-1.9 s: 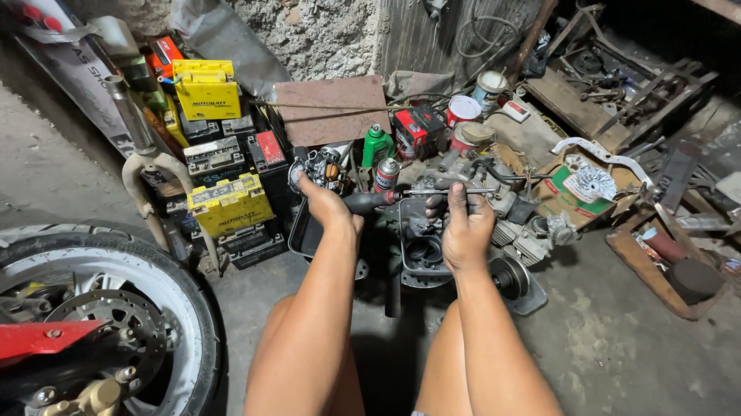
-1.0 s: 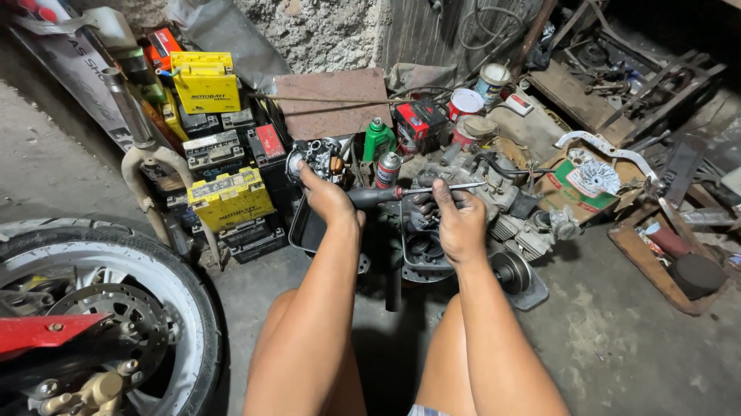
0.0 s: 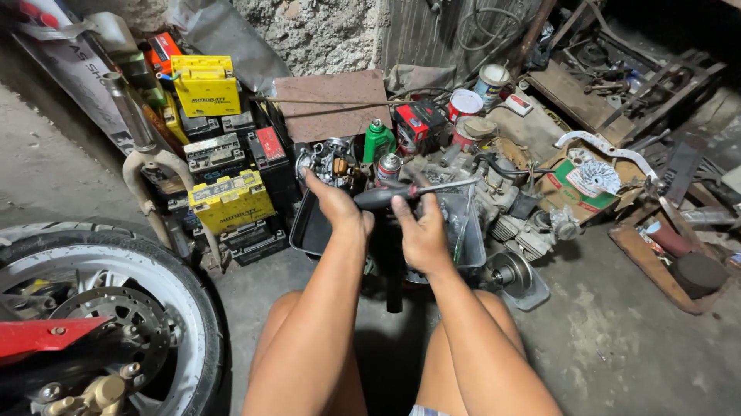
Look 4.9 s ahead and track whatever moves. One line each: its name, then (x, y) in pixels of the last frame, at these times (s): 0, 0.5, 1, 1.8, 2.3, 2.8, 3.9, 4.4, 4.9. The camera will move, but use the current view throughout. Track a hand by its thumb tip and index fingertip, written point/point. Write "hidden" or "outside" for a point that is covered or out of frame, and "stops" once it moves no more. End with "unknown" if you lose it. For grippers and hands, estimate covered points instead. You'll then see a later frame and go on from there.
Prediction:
metal carburetor: (329, 163) (337, 163) (319, 158) (318, 153) (318, 145) (316, 154) (317, 155) (311, 155) (312, 150)
screwdriver with black and red handle: (415, 191) (421, 169) (382, 207) (375, 212) (382, 210) (396, 194) (399, 193) (396, 195) (405, 193)
left hand: (304, 151)/(326, 166) (300, 157)/(343, 151) (283, 158)/(324, 152) (293, 144)/(316, 154) (301, 140)/(313, 148) (301, 143)/(318, 155) (307, 152)/(319, 163) (297, 153)/(312, 164) (297, 152)/(312, 159)
right hand: (394, 196)/(406, 165) (424, 188)/(420, 163) (386, 225)/(382, 198) (378, 228)/(370, 203) (396, 228)/(394, 187) (433, 198)/(432, 180) (432, 196)/(444, 176) (431, 198)/(436, 186) (464, 183)/(451, 188)

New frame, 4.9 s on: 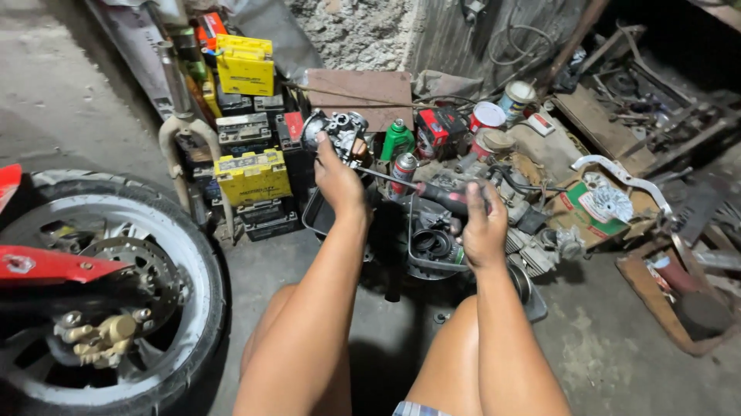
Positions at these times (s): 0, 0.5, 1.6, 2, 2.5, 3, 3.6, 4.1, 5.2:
right hand: (474, 184)/(461, 188) (483, 186)/(476, 182) (458, 191)/(465, 179) (444, 197)/(461, 175) (452, 189)/(458, 182) (477, 184)/(460, 188) (458, 189)/(457, 179) (452, 192)/(462, 178) (445, 192)/(450, 176)

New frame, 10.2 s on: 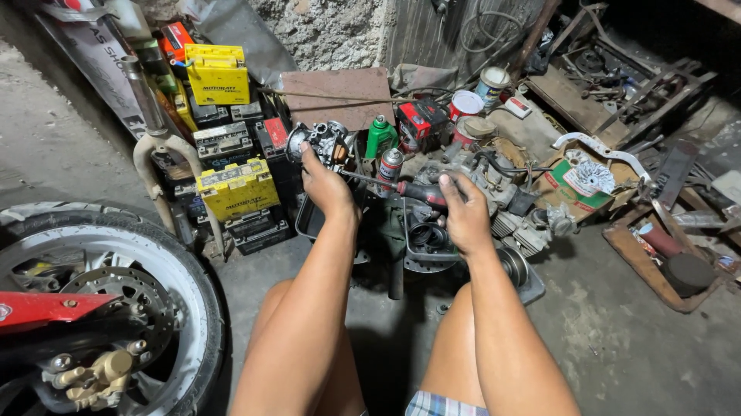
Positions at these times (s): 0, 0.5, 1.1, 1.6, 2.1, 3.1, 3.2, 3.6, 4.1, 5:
right hand: (450, 176)/(442, 177) (448, 176)/(440, 176) (449, 176)/(442, 175) (449, 176)/(442, 175) (446, 177)/(438, 177) (438, 179)/(437, 168) (439, 179)/(438, 167) (450, 175)/(443, 174) (440, 177)/(442, 162) (444, 175)/(447, 161)

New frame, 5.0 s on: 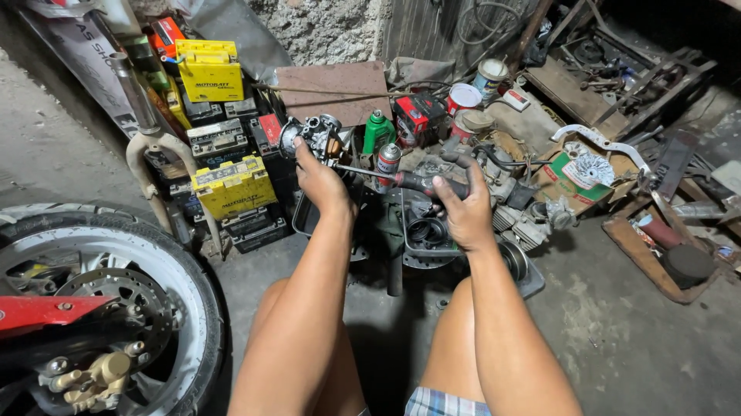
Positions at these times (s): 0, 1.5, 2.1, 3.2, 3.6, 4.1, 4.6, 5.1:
metal carburetor: (313, 136) (317, 140) (321, 141) (343, 154) (390, 161) (397, 158) (392, 155) (391, 156)
screwdriver with black and red handle: (401, 179) (402, 183) (413, 182) (472, 171) (442, 183) (426, 183) (415, 183) (419, 178)
left hand: (301, 136)/(312, 147) (308, 135)/(318, 145) (308, 140)/(314, 140) (318, 147)/(349, 154) (374, 153)/(398, 170) (383, 152)/(404, 176) (381, 151)/(399, 175) (380, 149)/(398, 172)
right hand: (442, 170)/(445, 156) (450, 173)/(444, 168) (449, 180)/(459, 164) (443, 193)/(453, 176) (407, 185)/(417, 179) (407, 187)/(407, 176) (404, 182)/(403, 173) (402, 183)/(407, 170)

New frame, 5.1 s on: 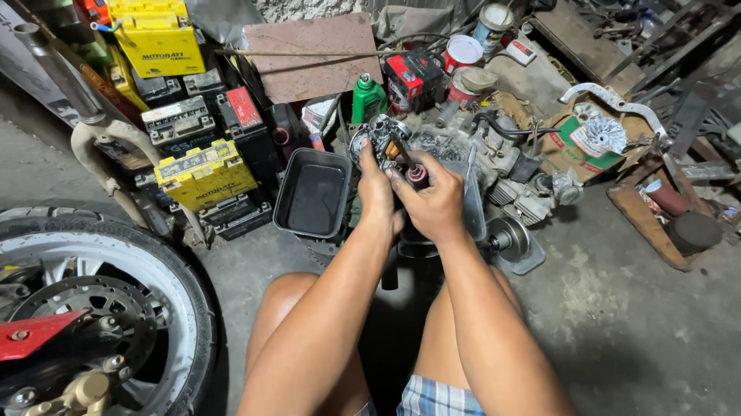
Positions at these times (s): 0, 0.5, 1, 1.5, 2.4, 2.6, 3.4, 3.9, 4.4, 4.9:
screwdriver with black and red handle: (413, 170) (410, 175) (410, 181) (414, 185) (407, 178) (413, 173) (476, 151) (451, 152) (439, 151) (454, 148)
left hand: (367, 135)/(389, 157) (366, 138)/(387, 160) (363, 139)/(381, 161) (369, 143)/(383, 164) (364, 137)/(382, 162) (364, 136)/(384, 157) (359, 140)/(380, 158) (353, 145)/(373, 158) (351, 143)/(372, 157) (363, 139)/(383, 157)
right hand: (394, 176)/(399, 162) (394, 177)/(397, 164) (391, 182)/(396, 170) (400, 184)/(400, 176) (394, 173)/(392, 163) (393, 174)/(400, 159) (443, 152)/(450, 161) (431, 165)/(435, 170) (420, 162)/(423, 167) (418, 147)/(428, 149)

